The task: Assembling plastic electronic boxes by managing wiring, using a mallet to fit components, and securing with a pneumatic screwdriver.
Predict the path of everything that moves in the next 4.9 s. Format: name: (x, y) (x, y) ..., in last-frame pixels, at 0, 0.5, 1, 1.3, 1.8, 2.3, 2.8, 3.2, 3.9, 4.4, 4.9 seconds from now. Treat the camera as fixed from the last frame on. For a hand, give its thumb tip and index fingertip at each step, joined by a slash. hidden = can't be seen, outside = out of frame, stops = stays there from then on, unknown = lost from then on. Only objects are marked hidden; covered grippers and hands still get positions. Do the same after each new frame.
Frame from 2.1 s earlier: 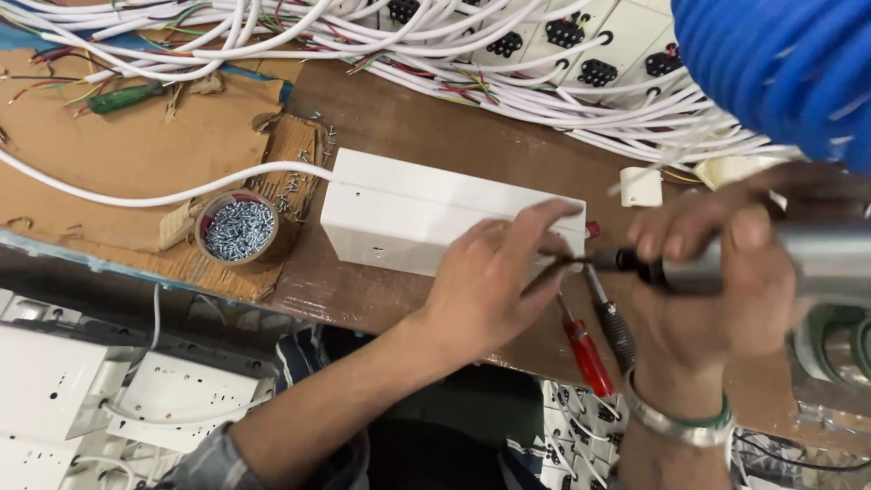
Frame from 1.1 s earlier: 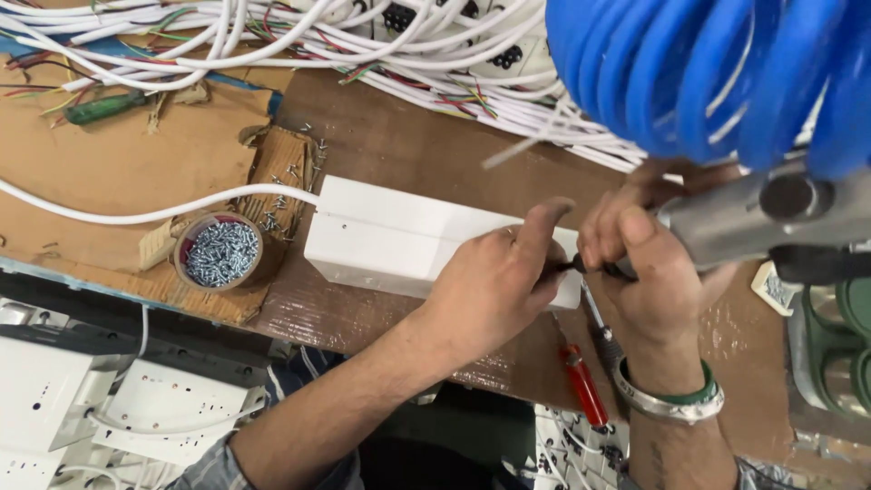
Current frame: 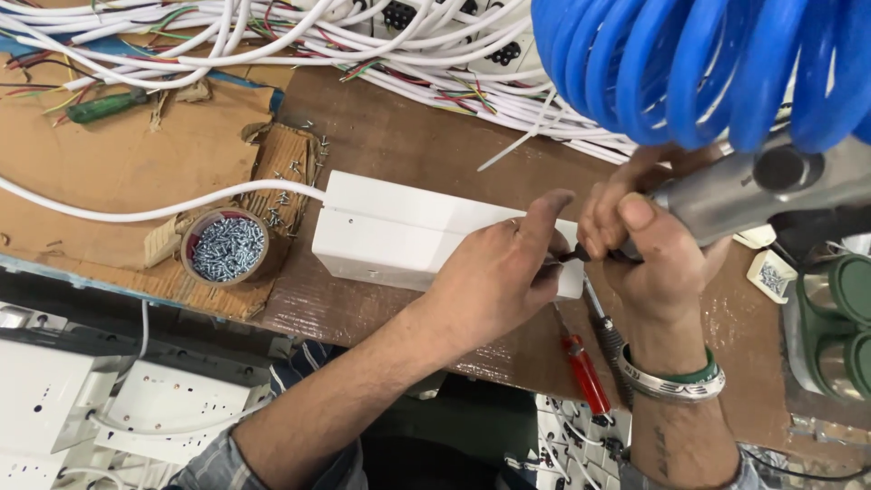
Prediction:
silver pneumatic screwdriver with blue coiled hose: (735, 195) (712, 205) (722, 194) (727, 194) (731, 195) (724, 193) (729, 197) (732, 201) (721, 199) (727, 200) (728, 200)
left hand: (555, 277)/(563, 194) (547, 269)/(557, 196) (544, 270)/(564, 196) (546, 267)/(563, 194) (546, 266)/(565, 194) (548, 264)/(565, 196) (548, 265)/(571, 199) (549, 264)/(571, 197) (548, 263)/(568, 200) stops
right hand: (636, 203)/(635, 181) (606, 209)/(615, 197) (618, 201)/(631, 168) (620, 202)/(636, 162) (621, 203)/(630, 174) (624, 199)/(636, 164) (626, 206)/(641, 170) (628, 207)/(639, 178) (625, 206)/(640, 168) (627, 208)/(638, 179) (629, 209)/(635, 185)

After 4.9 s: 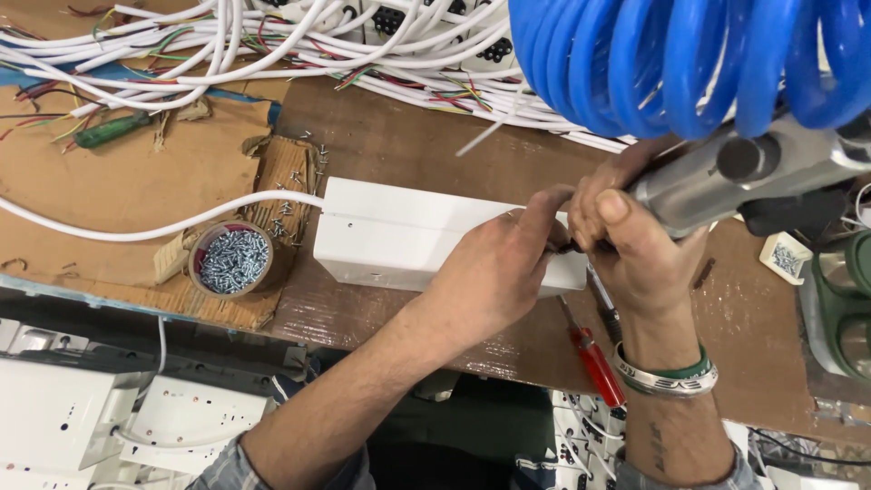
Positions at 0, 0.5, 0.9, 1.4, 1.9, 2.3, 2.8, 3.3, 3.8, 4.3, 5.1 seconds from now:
silver pneumatic screwdriver with blue coiled hose: (708, 182) (713, 176) (711, 175) (794, 291) (741, 349) (652, 308) (499, 315) (467, 325) (496, 305) (492, 290) (445, 226)
small silver screw: hidden hidden hidden hidden hidden hidden (306, 340) (331, 355) (330, 349) (324, 336) (297, 286)
left hand: (536, 252)/(556, 188) (535, 251)/(559, 189) (535, 254)/(560, 194) (262, 256)/(255, 232) (212, 295)/(216, 291) (196, 275)/(186, 266) (295, 354)/(288, 315) (318, 370)/(300, 287) (322, 362)/(266, 262) (335, 344)/(256, 261) (285, 196)/(303, 177)
right hand: (610, 198)/(616, 174) (611, 197)/(619, 170) (610, 190)/(620, 174) (785, 252)/(743, 237) (730, 323)/(709, 290) (672, 283)/(640, 256) (471, 296)/(460, 264) (427, 314)/(416, 283) (469, 289)/(446, 266) (489, 265)/(458, 247) (425, 201)/(415, 184)

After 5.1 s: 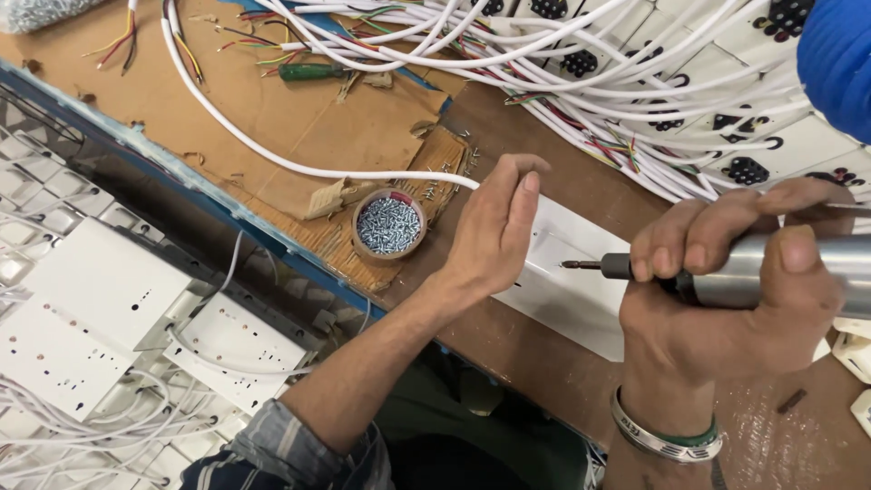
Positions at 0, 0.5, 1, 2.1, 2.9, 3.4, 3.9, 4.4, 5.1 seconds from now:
white electronic box with cable: (599, 279) (585, 275) (581, 278) (580, 277) (582, 276) stops
silver pneumatic screwdriver with blue coiled hose: (789, 272) (731, 181) (704, 151) (667, 169) (671, 162) (662, 162) (659, 149) (668, 156) (681, 147)
small silver screw: (562, 264) (537, 224) (534, 216) hidden hidden hidden hidden hidden hidden
left hand: (531, 180)/(540, 169) (533, 171)/(530, 177) (541, 175)/(538, 214) (538, 175)/(543, 210) (529, 237)/(528, 213) (529, 235)/(529, 212) (530, 235)/(531, 212) (515, 218)/(529, 197) (520, 217)/(535, 213)
right hand: (790, 245)/(755, 225) (685, 168)/(681, 159) (622, 158)/(637, 121) (568, 181)/(588, 149) (581, 180)/(596, 150) (572, 180)/(593, 151) (574, 169)/(597, 136) (578, 174)/(593, 148) (584, 168)/(602, 141)

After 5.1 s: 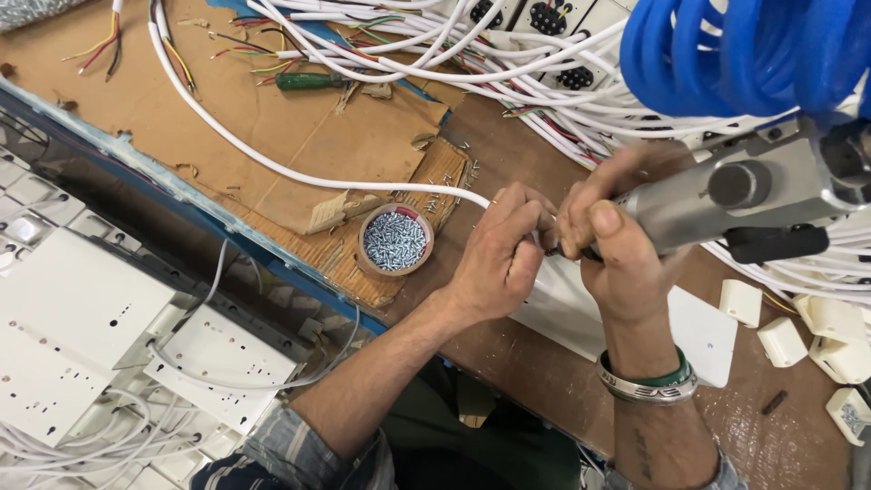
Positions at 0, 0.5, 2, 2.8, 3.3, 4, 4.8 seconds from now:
white electronic box with cable: (585, 302) (588, 303) (610, 324) (590, 386) (561, 379) (631, 361) (617, 357)
silver pneumatic screwdriver with blue coiled hose: (705, 200) (708, 192) (806, 487) (771, 462) stops
left hand: (526, 245)/(541, 241) (525, 245)/(546, 231) (536, 305)/(511, 234) (478, 397)/(501, 279) (473, 376)/(453, 339) (556, 348)/(552, 260) (649, 431)/(630, 312)
right hand: (598, 206)/(613, 178) (608, 202)/(619, 173) (780, 481)/(834, 488) (719, 422)/(636, 405) (611, 451)/(626, 394) (778, 455)/(729, 361) (793, 418)/(714, 364)

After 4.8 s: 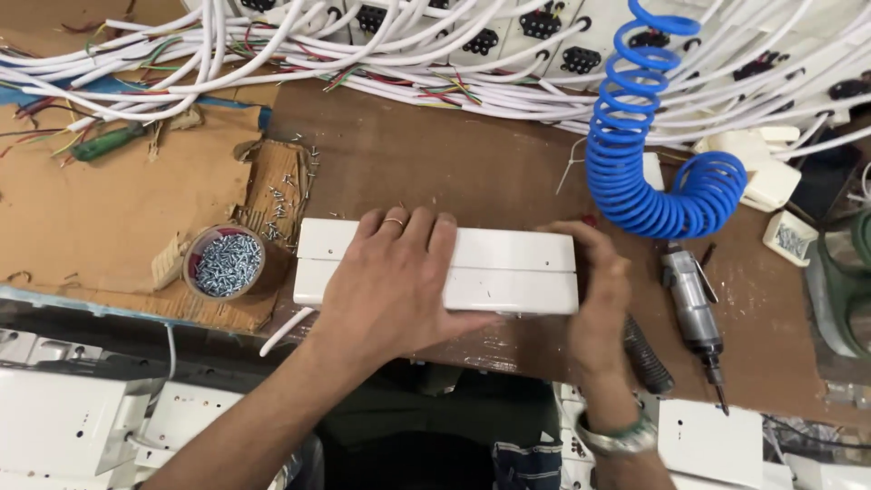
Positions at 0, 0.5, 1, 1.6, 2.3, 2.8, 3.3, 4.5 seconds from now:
white electronic box with cable: (438, 269) (475, 260) (475, 251) (471, 250) (474, 252) (469, 258) (456, 256) (454, 251)
red-headed mallet with black grip: (634, 340) (633, 251) (136, 120) (171, 157) (372, 167) (378, 196) (629, 179) (627, 275)
left hand: (492, 326)/(438, 221) (486, 326)/(429, 227) (478, 325)/(434, 231) (475, 323)/(432, 228) (476, 313)/(422, 233) (476, 317)/(421, 237) (543, 314)/(484, 231) (547, 311)/(499, 208)
right hand: (630, 253)/(565, 232) (633, 272)/(655, 269) (331, 81)/(271, 60) (337, 79)/(292, 89) (478, 179)/(442, 134) (482, 199)/(447, 157) (680, 210)/(662, 161) (643, 302)/(647, 275)

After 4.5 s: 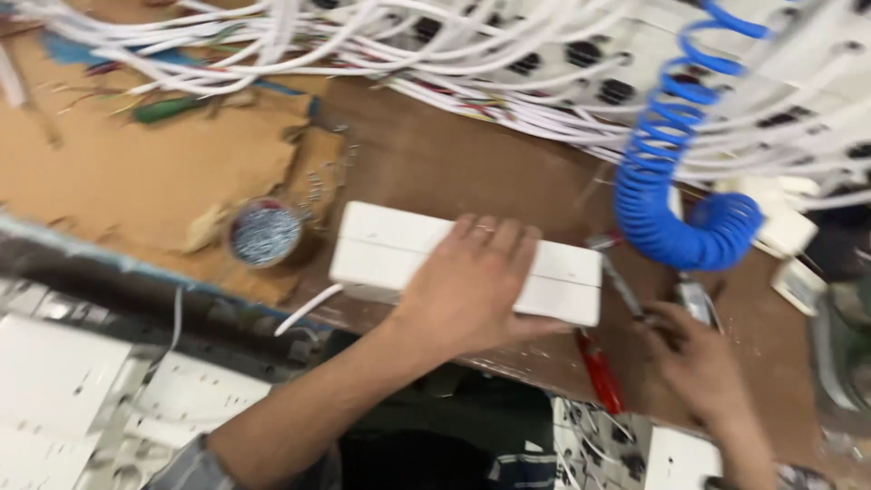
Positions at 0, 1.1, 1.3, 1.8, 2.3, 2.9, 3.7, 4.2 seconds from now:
white electronic box with cable: (467, 265) (494, 252) (494, 252) (494, 252) (494, 252) (497, 259) (505, 268) (503, 265)
silver pneumatic screwdriver with blue coiled hose: (698, 313) (730, 349) (695, 277) (560, 197) (505, 183) (462, 132) (384, 124) (396, 117)
red-headed mallet with black grip: (636, 306) (631, 327) (631, 327) hidden hidden hidden hidden hidden
small silver screw: hidden hidden hidden (374, 259) (379, 255) (347, 220) (305, 234) (336, 240)
left hand: (563, 333)/(525, 230) (280, 220)/(278, 220) (277, 218)/(275, 213) (352, 267)/(365, 253) (364, 269)/(370, 245) (385, 247)/(323, 178) (386, 249)/(361, 217) (379, 240)/(359, 232)
right hand: (644, 334)/(650, 308) (676, 186)/(673, 185) (716, 233)/(699, 241) (596, 144)/(566, 148) (527, 149)/(513, 131) (409, 130)/(431, 80) (334, 172)/(344, 116) (338, 170)/(353, 121)

